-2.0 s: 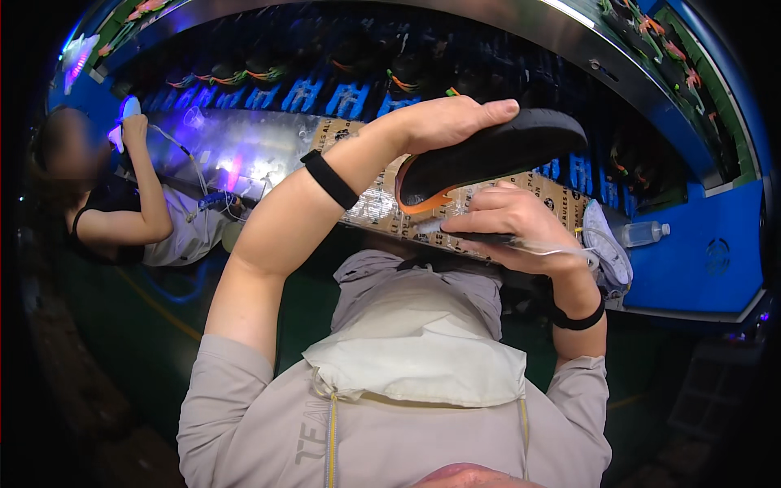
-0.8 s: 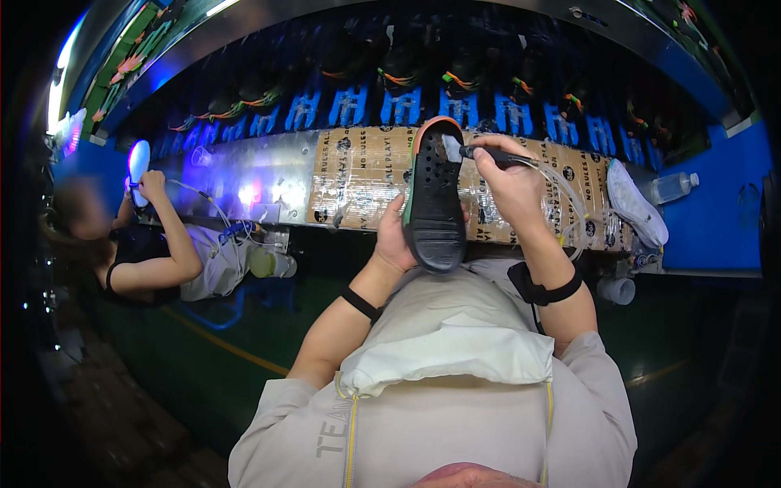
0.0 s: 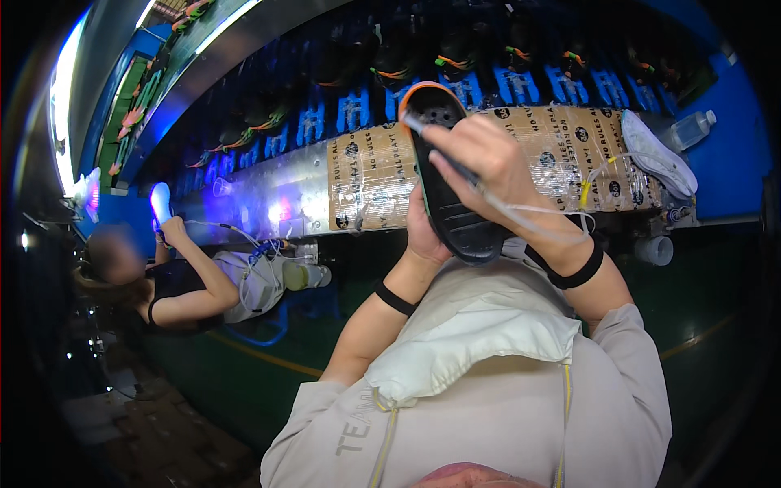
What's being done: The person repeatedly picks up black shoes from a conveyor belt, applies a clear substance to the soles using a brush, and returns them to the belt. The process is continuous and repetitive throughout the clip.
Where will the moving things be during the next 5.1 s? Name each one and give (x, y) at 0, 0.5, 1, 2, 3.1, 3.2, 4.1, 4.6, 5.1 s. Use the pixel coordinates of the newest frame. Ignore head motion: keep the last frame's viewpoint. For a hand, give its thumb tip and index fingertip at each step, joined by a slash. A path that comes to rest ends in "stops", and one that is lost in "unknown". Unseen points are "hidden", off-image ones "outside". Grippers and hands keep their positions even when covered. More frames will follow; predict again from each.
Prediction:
black shoe sole with orange and green trim: (449, 177) (427, 166) (381, 139) (411, 100) (476, 123) (474, 125) (435, 155) (411, 180) outside
black-handled glue brush with tube: (449, 157) (454, 148) (445, 215) (481, 231) (488, 230) (486, 221) (529, 139) (538, 142) (536, 176)
left hand: (415, 179)/(453, 156) (390, 176)/(435, 150) (356, 163)/(414, 127) (337, 114)/(430, 89) (419, 105)/(455, 107) (417, 108)/(453, 110) (399, 159)/(446, 144) (376, 196)/(421, 172) outside
right hand: (442, 154)/(436, 133) (441, 176)/(428, 150) (437, 217)/(421, 199) (474, 241)/(450, 222) (484, 241)/(458, 220) (485, 240)/(461, 219) (550, 132)/(527, 129) (555, 138)/(535, 133) (532, 181)/(533, 160)

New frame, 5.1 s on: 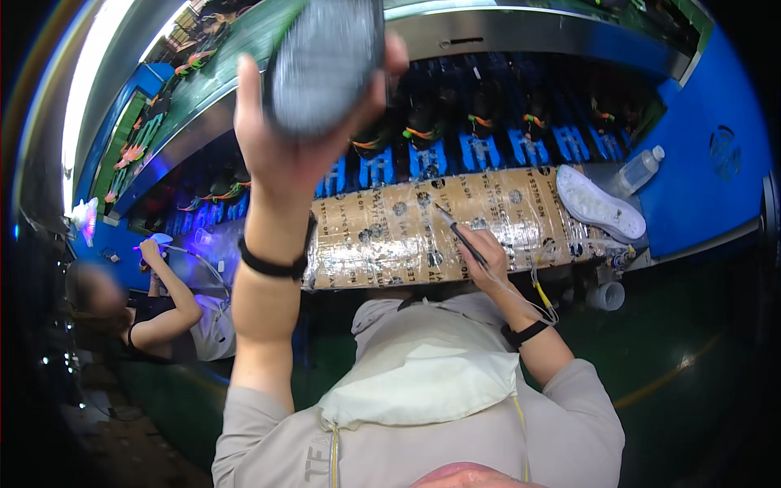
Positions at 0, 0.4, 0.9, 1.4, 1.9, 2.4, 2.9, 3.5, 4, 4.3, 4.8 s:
black shoe sole with orange and green trim: (327, 55) (353, 13) outside outside outside outside outside hidden hidden hidden hidden
black shoe sole with orange and green trim: hidden hidden hidden hidden hidden (159, 141) (352, 238) (384, 243) (387, 244) (363, 229) (370, 247)
black-handled glue brush with tube: (464, 240) (442, 241) (457, 238) (459, 242) (453, 241) (453, 235) (421, 215) (388, 208) (376, 210) (400, 270) (366, 208)
left hand: (247, 47)/(358, 15) (272, 27)/(301, 20) (182, 114)/(173, 119) (141, 157)/(141, 149) (131, 146)/(126, 153) (159, 156)/(165, 152) (330, 227)/(361, 210) (340, 225)/(376, 206) (342, 225)/(377, 206) (325, 215)/(360, 197) (325, 222)/(362, 204)
right hand: (460, 245)/(460, 226) (454, 262)/(442, 244) (460, 253)/(456, 234) (459, 259)/(456, 239) (453, 257)/(450, 236) (454, 242)/(453, 225) (424, 218)/(421, 205) (381, 215)/(377, 204) (367, 216)/(365, 203) (394, 273)/(385, 261) (363, 221)/(353, 205)

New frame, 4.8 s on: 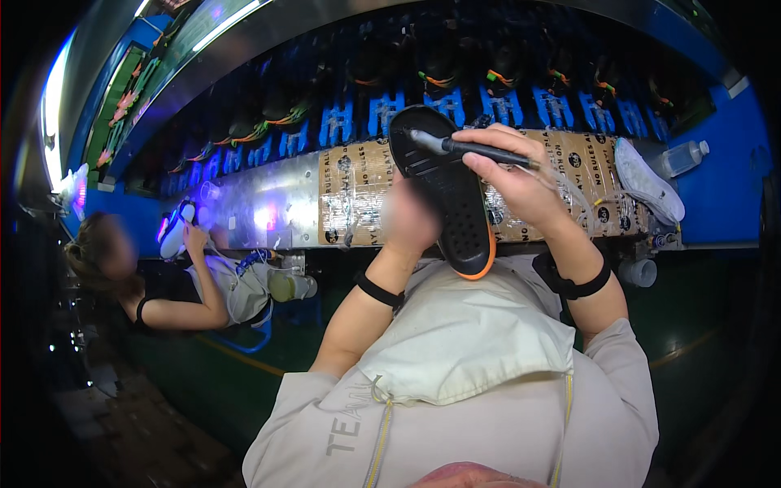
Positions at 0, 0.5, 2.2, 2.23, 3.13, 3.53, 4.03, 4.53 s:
black shoe sole with orange and green trim: (447, 193) (395, 164) (410, 103) (397, 105) (434, 182) (439, 174) (434, 176) (413, 172)
black-handled glue brush with tube: (473, 149) (450, 212) (488, 189) (495, 178) (476, 147) (453, 169) (438, 146) (431, 156)
left hand: (395, 159)/(442, 144) (345, 147)/(411, 119) (376, 52)/(427, 67) (347, 71)/(402, 71) (403, 183)/(453, 171) (411, 178)/(450, 163) (400, 177)/(446, 156) (376, 171)/(423, 145)
right hand: (468, 162)/(457, 143) (441, 233)/(424, 206) (487, 204)/(470, 182) (494, 192)/(479, 172) (465, 148)/(462, 140) (444, 175)/(444, 156) (431, 156)/(425, 130) (423, 183)/(407, 158)

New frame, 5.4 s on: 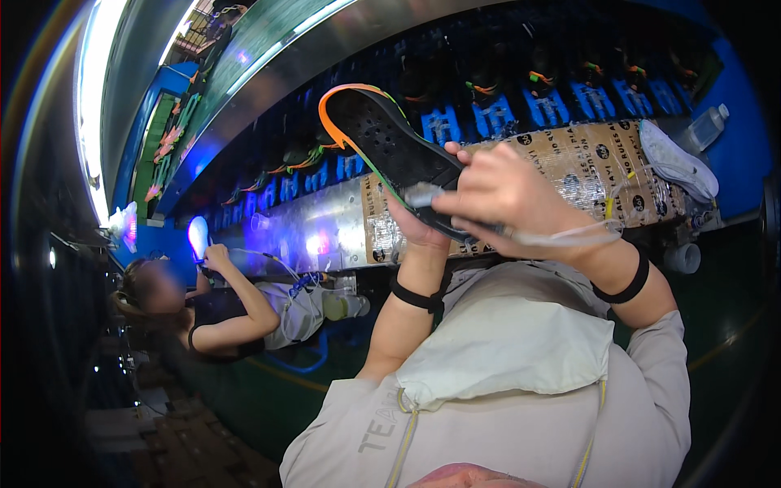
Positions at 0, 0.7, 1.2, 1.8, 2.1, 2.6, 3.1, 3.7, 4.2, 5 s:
black shoe sole with orange and green trim: (400, 159) (371, 151) (364, 147) (398, 120) (468, 113) (510, 131) (491, 162) (469, 165) (464, 159) outside
black-handled glue brush with tube: (461, 207) (465, 194) (459, 234) (498, 254) (510, 252) (511, 254) (512, 181) (532, 187) (547, 179) (555, 183)
left hand: (373, 175)/(431, 141) (349, 173)/(406, 129) (333, 181)/(397, 127) (336, 158)/(430, 116) (395, 124)/(467, 116) (444, 119)/(478, 129) (434, 152)/(483, 155) (425, 177)/(462, 160) (430, 181)/(453, 159) outside
right hand: (459, 233)/(440, 222) (461, 208)/(450, 188) (459, 251)/(444, 227) (495, 264)/(471, 247) (508, 262)/(484, 245) (511, 258)/(484, 246) (515, 190)/(502, 172) (523, 200)/(514, 187) (538, 182)/(536, 175) (549, 185)/(548, 170)

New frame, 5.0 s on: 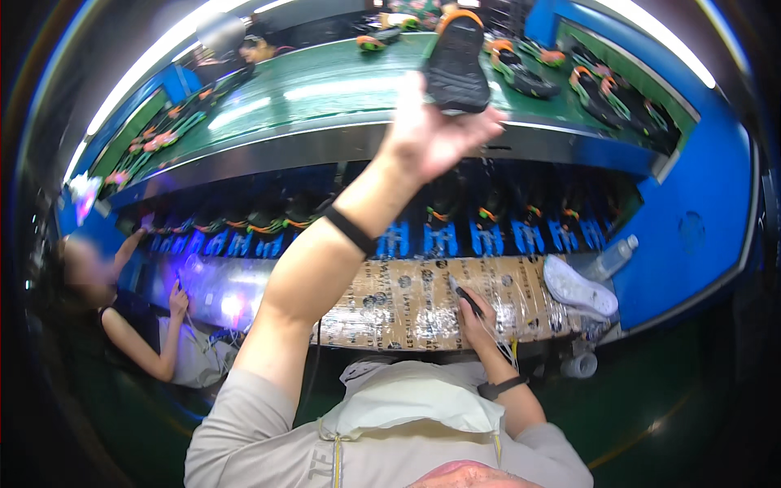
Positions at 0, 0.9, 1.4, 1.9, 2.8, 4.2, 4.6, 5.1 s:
black shoe sole with orange and green trim: (458, 63) (470, 78) hidden hidden hidden hidden hidden hidden
black shoe sole with orange and green trim: hidden hidden (176, 118) (182, 116) (402, 303) (387, 306) (381, 302) (342, 270)
black-handled glue brush with tube: (469, 301) (467, 289) (457, 260) (470, 271) (444, 282) (397, 290) (393, 293) (373, 328)
left hand: (430, 75)/(485, 94) (174, 135)/(170, 126) (167, 135)/(168, 129) (182, 128)/(175, 127) (357, 282)/(413, 277) (355, 282)/(398, 276) (340, 276)/(389, 267) (310, 260)/(365, 255)
right hand: (463, 302)/(465, 290) (469, 292)/(467, 286) (465, 260)/(457, 255) (480, 271)/(472, 265) (446, 284)/(441, 273) (397, 291)/(390, 277) (393, 304)/(385, 287) (371, 330)/(361, 314)

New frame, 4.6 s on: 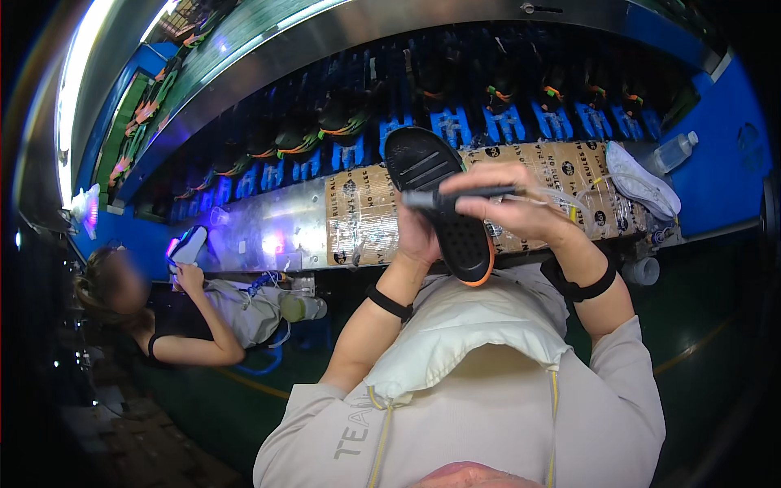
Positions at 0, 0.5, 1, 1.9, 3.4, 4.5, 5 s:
black shoe sole with orange and green trim: (442, 205) (391, 175) (348, 159) (464, 144) (431, 205) (414, 193) (404, 187)
black-handled glue brush with tube: (460, 195) (443, 243) (454, 251) (459, 216) (469, 163) (418, 185) (411, 203)
left hand: (389, 181)/(445, 163) (349, 171)/(416, 152) (297, 161)/(370, 122) (468, 84)/(475, 132) (402, 209)/(446, 197) (384, 196)/(425, 172) (378, 195)/(415, 171)
right hand: (462, 210)/(450, 189) (440, 246)/(427, 228) (445, 263)/(422, 246) (456, 229)/(433, 213) (455, 164)/(452, 157) (413, 196)/(400, 176) (409, 207)/(401, 190)

